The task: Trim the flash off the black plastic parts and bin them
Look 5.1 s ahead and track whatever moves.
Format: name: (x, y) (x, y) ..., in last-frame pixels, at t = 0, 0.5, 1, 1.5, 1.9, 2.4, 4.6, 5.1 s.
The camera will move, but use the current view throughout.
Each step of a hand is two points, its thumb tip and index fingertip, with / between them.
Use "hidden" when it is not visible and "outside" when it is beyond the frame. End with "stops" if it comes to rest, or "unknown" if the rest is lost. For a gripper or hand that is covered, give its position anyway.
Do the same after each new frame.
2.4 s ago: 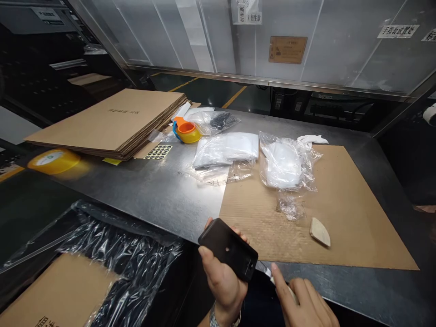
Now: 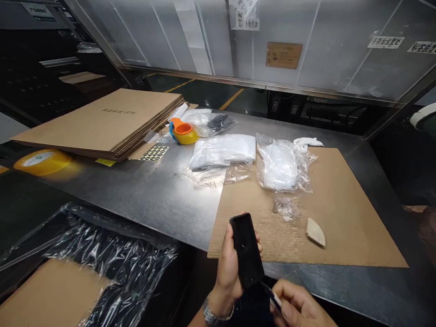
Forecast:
black plastic housing: (247, 251) (266, 263) (276, 293) (276, 297) (262, 269) (273, 283) (269, 273) (270, 273)
cream utility knife: (277, 301) (271, 289) (292, 250) (296, 256) (294, 277) (297, 256) hidden hidden
left hand: (234, 224)/(254, 225) (259, 235)/(277, 258) (269, 249)/(291, 282) (273, 255)/(295, 301) (250, 237)/(272, 253) (264, 248)/(274, 249) (268, 264)/(261, 241) (270, 263)/(261, 240)
right hand: (280, 308)/(276, 321) (259, 296)/(272, 300) (277, 258)/(277, 242) (281, 259)/(295, 271) (274, 284)/(276, 274) (278, 259)/(278, 256) unknown

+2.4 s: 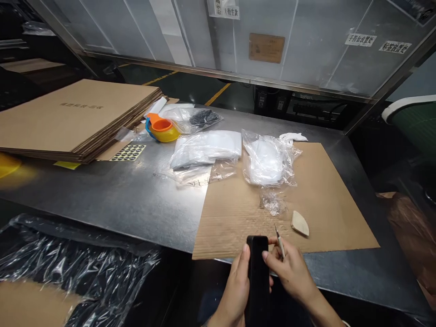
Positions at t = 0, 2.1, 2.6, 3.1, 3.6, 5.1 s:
black plastic housing: (258, 277) (253, 267) (254, 268) (253, 267) (253, 268) (256, 274)
cream utility knife: (282, 248) hidden hidden (273, 265) (274, 264) (271, 245)
left hand: (249, 243)/(261, 244) (251, 259)/(246, 236) (253, 258)/(246, 236) (254, 260)/(247, 238) (254, 259)/(249, 239) (259, 271)/(261, 248)

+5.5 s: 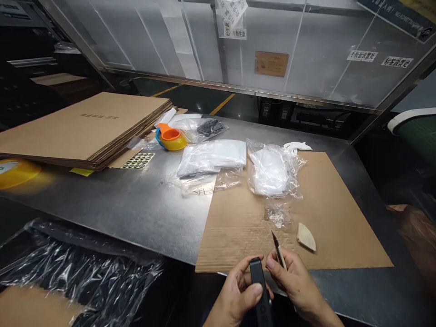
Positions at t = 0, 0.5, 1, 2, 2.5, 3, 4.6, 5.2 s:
black plastic housing: (261, 292) (259, 295) (261, 295) (268, 237) stops
cream utility knife: (281, 258) (280, 263) (282, 264) hidden hidden hidden (342, 241) (342, 241)
small clear plastic bag: hidden hidden hidden hidden hidden (279, 185) (273, 225) (245, 244)
left hand: (263, 287)/(266, 260) (261, 288)/(269, 268) (261, 286)/(270, 271) unknown
right hand: (267, 258)/(270, 271) (264, 271)/(268, 278) (263, 271)/(268, 279) (309, 212)/(306, 209) (276, 185)/(273, 191) (284, 178)/(283, 185) (271, 237)/(280, 244) (263, 249)/(267, 244)

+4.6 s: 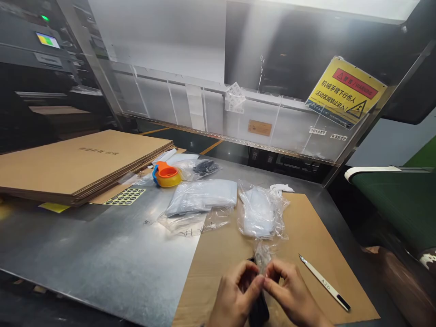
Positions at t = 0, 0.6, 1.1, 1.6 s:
black plastic housing: (258, 298) (253, 293) (244, 308) (234, 325)
small clear plastic bag: (262, 265) (232, 294) (228, 274) (210, 294)
left hand: (260, 274)/(256, 280) (218, 293)/(223, 286) (221, 286)/(227, 289) (231, 313)/(237, 304)
right hand: (259, 279)/(268, 288) (251, 300)/(255, 294) unknown

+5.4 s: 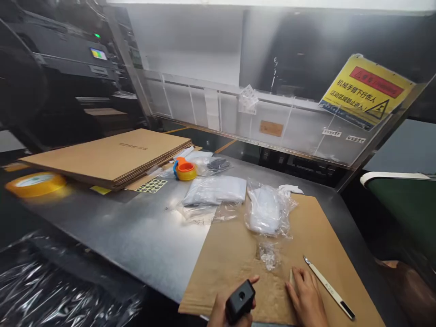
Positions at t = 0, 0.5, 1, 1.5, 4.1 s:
black plastic housing: hidden outside outside outside (190, 313)
beige wedge-shaped block: (292, 278) outside outside outside (282, 288)
right hand: (290, 278)/(290, 268) outside outside/(249, 323) outside (268, 302)/(277, 281)

